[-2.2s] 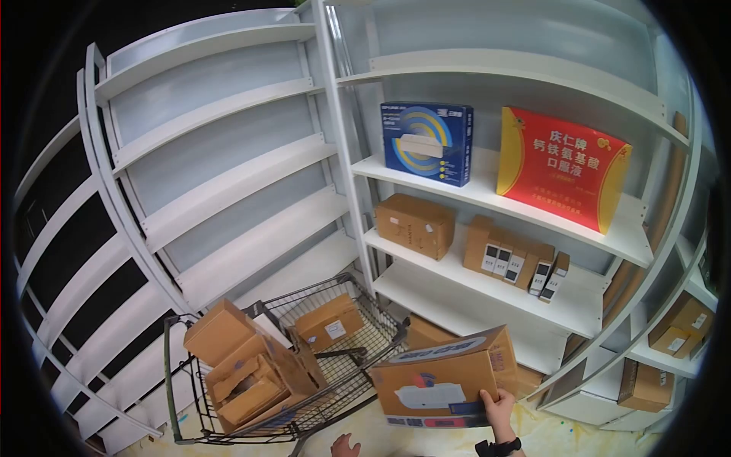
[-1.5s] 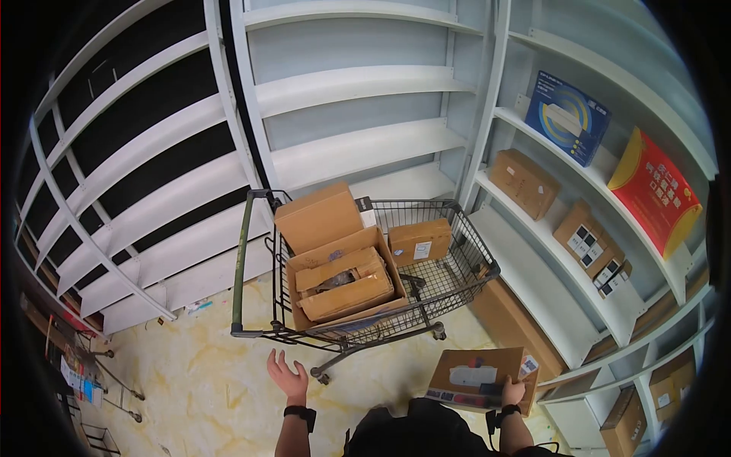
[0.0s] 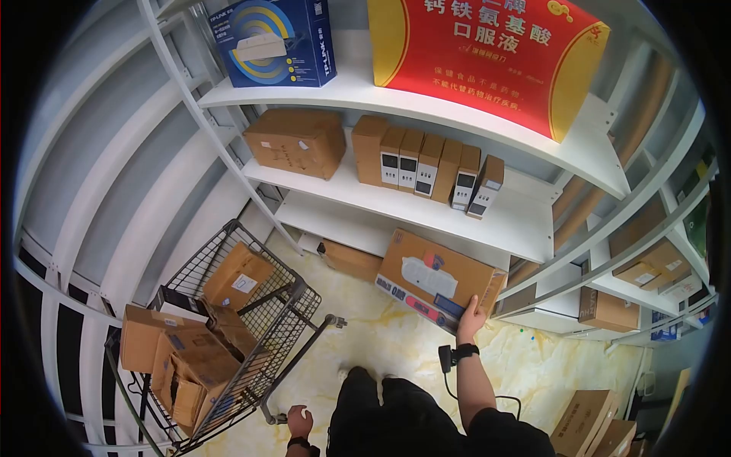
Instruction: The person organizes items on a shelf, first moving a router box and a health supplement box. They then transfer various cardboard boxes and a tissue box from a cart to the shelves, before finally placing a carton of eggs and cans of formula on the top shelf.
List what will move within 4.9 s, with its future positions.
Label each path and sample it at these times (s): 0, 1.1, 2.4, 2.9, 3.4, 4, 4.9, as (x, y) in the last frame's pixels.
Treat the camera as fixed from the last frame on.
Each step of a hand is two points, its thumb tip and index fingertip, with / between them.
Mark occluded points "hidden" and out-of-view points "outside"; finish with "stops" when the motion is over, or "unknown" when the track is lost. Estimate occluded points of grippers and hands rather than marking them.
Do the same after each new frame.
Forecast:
brown drink carton with pink and blue print: (439, 281) (422, 255) (342, 287) (315, 300) (317, 281) (283, 283) (176, 217)
dark wire shopping cart with green handle: (223, 343) (223, 343) (219, 337) (216, 340) (240, 358) (242, 391) (228, 421)
left hand: (307, 412)/(305, 408) (334, 365)/(333, 362) (257, 355)/(239, 345) (265, 355)/(254, 366) (291, 359)/(283, 371) (279, 369)/(280, 377) (255, 395)/(251, 399)
right hand: (475, 296)/(466, 308) (456, 262)/(458, 265) (375, 277)/(374, 274) (339, 286)/(343, 289) (320, 282)/(332, 285) (291, 295)/(302, 296) (216, 202)/(217, 207)

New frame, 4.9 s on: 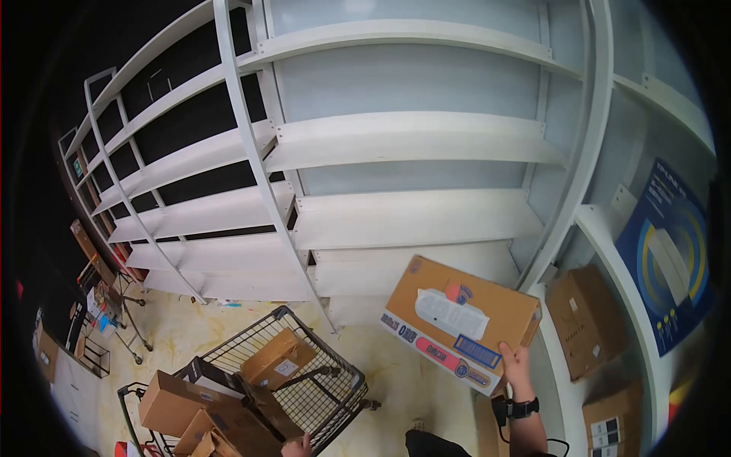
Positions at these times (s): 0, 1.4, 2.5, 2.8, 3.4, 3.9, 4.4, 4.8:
brown drink carton with pink and blue print: (459, 320) (384, 126) (377, 126) stops
dark wire shopping cart with green handle: (257, 394) (259, 408) (270, 423) (266, 423) (268, 428) (268, 429) (260, 420) (260, 420)
brown parcel with white and blue labels: (278, 361) (278, 361) (278, 361) (278, 361) (278, 368) (277, 375) (292, 366) (319, 355)
left hand: (309, 445)/(301, 439) (365, 374)/(355, 387) (340, 414)/(335, 414) (331, 419)/(327, 427) (324, 424)/(322, 432) (328, 423)/(326, 431) (323, 418)/(285, 431) (307, 401)/(295, 397)
right hand: (503, 344)/(496, 344) (433, 141)/(430, 134) (360, 369)/(355, 347) (350, 363)/(343, 342) (306, 358)/(291, 340) (299, 366)/(289, 344) (318, 325)/(314, 319) (354, 309)/(344, 306)

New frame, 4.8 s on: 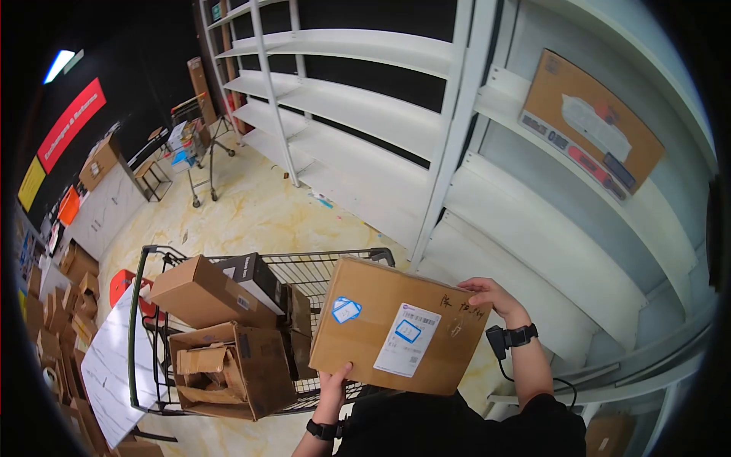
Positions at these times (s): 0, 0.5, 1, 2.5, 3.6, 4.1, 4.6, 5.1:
brown parcel with white and blue labels: (400, 327) (436, 309) (498, 306) (677, 215) (675, 225) stops
left hand: (348, 364)/(335, 347) (376, 337)/(369, 319) (442, 330)/(434, 310) (521, 310)/(519, 294) (465, 322)/(463, 309) (334, 359)/(327, 352) (320, 398)/(318, 401) (330, 395)/(327, 394)
right hand: (471, 302)/(459, 289) (494, 340)/(506, 310) (535, 342)/(538, 322) (686, 251)/(685, 246) (695, 260)/(699, 258) (428, 326)/(431, 295) (391, 392)/(378, 391) (396, 379)/(383, 378)

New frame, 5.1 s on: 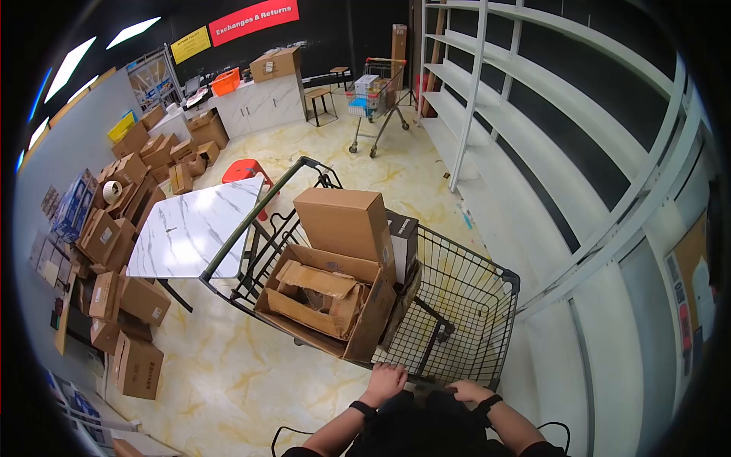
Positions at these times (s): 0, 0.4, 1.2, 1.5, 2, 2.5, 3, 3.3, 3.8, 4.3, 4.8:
open cardboard box with blue pan logo: (326, 303) (326, 303) (329, 303) (330, 300) (363, 306) (402, 292) (544, 353) (584, 388) (619, 373) (620, 347) (621, 346)
left hand: (404, 373)/(401, 371) (346, 367)/(337, 355) (311, 342)/(307, 338) (312, 343)/(301, 330) (303, 345)/(284, 334) (293, 320)/(300, 305) (454, 323)/(468, 310) (548, 338)/(552, 337) (583, 347)/(586, 325) (539, 354)/(540, 340) (496, 358)/(497, 348)
right hand: (455, 395)/(444, 388) (465, 390)/(461, 379) (365, 342)/(379, 343) (364, 346)/(374, 351) (418, 345)/(418, 353) (473, 370)/(467, 371) (562, 445)/(559, 438) outside (626, 429)/(622, 428) (646, 385)/(641, 387) (641, 392)/(638, 393)

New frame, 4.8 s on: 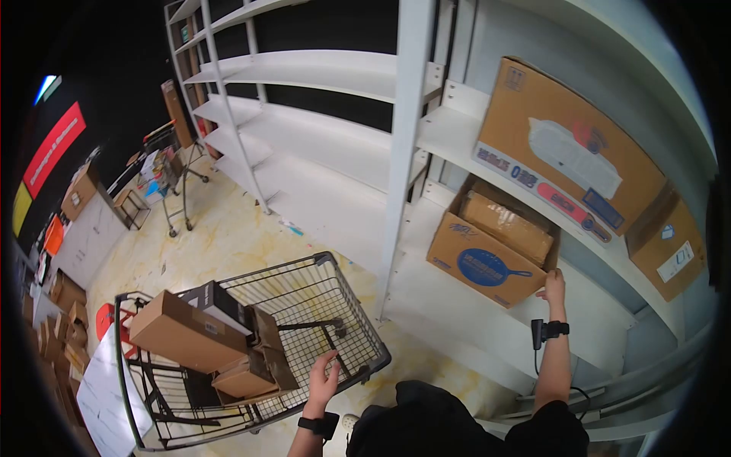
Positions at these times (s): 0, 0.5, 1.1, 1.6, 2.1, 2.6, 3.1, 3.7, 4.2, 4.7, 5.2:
dark wire shopping cart with green handle: (257, 348) (229, 356) (217, 367) (223, 364) (236, 359) (243, 362) (234, 363) (272, 321) stops
plain flat brown box with barcode: (188, 332) (188, 332) (188, 332) (188, 332) (193, 335) (194, 343) (202, 397) (227, 427) (297, 427) (505, 356) (579, 390)
left hand: (338, 364)/(335, 354) (305, 399)/(305, 405) (310, 398)/(310, 400) (324, 400)/(320, 388) (167, 332)/(141, 296) (176, 356)/(154, 320) (181, 433)/(151, 413) outside (194, 453)/(186, 438) (340, 432)/(295, 397) (372, 379)/(369, 356)
right hand: (552, 270)/(551, 270) (477, 315)/(498, 296) (343, 391)/(345, 383) (356, 386)/(359, 379) (358, 384)/(362, 378) (359, 384)/(360, 380) (360, 384)/(360, 378) (292, 446)/(271, 395) outside/(362, 432) outside/(547, 442) (560, 440)/(569, 437)

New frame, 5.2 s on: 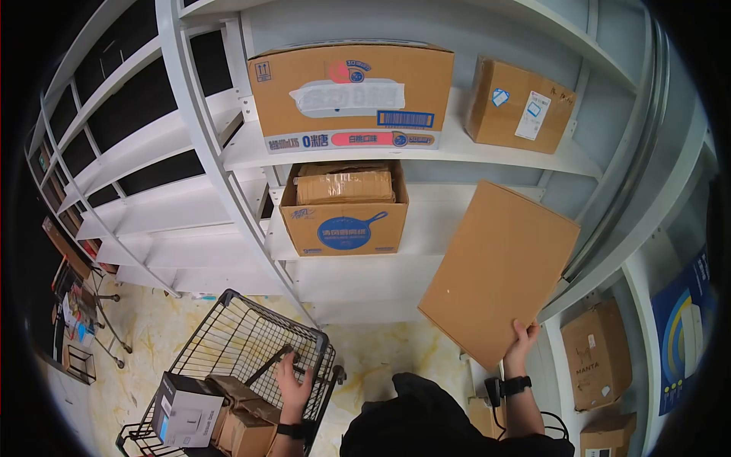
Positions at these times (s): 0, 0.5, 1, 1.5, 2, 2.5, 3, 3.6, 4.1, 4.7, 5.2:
dark wire shopping cart with green handle: (240, 377) (241, 385) (234, 398) (234, 411) (224, 417) (224, 421) (216, 417) (197, 406) (186, 413) (178, 414) (178, 414)
plain flat brown box with barcode: (500, 272) (485, 228) (481, 213) (476, 221) (476, 221) (476, 221) (476, 221) hidden hidden hidden hidden
gray and black tissue box: (186, 411) (186, 411) (186, 411) (186, 411) (186, 411) (186, 411) (186, 411) (186, 411) (186, 411) (151, 415) (156, 416)
left hand: (309, 372)/(293, 354) (319, 396)/(300, 383) (319, 390)/(299, 382) (313, 395)/(300, 390) outside outside outside outside (203, 456)/outside (134, 438)/(133, 445) (138, 443)/(133, 447)
right hand: (519, 322)/(529, 313) (492, 244)/(481, 243) (491, 229)/(485, 241) (444, 272)/(451, 276) (322, 347)/(322, 333) (317, 356)/(323, 332) (285, 339)/(287, 317) (239, 317)/(239, 297) (214, 314)/(214, 294) (150, 358)/(147, 343) (128, 387)/(123, 381)

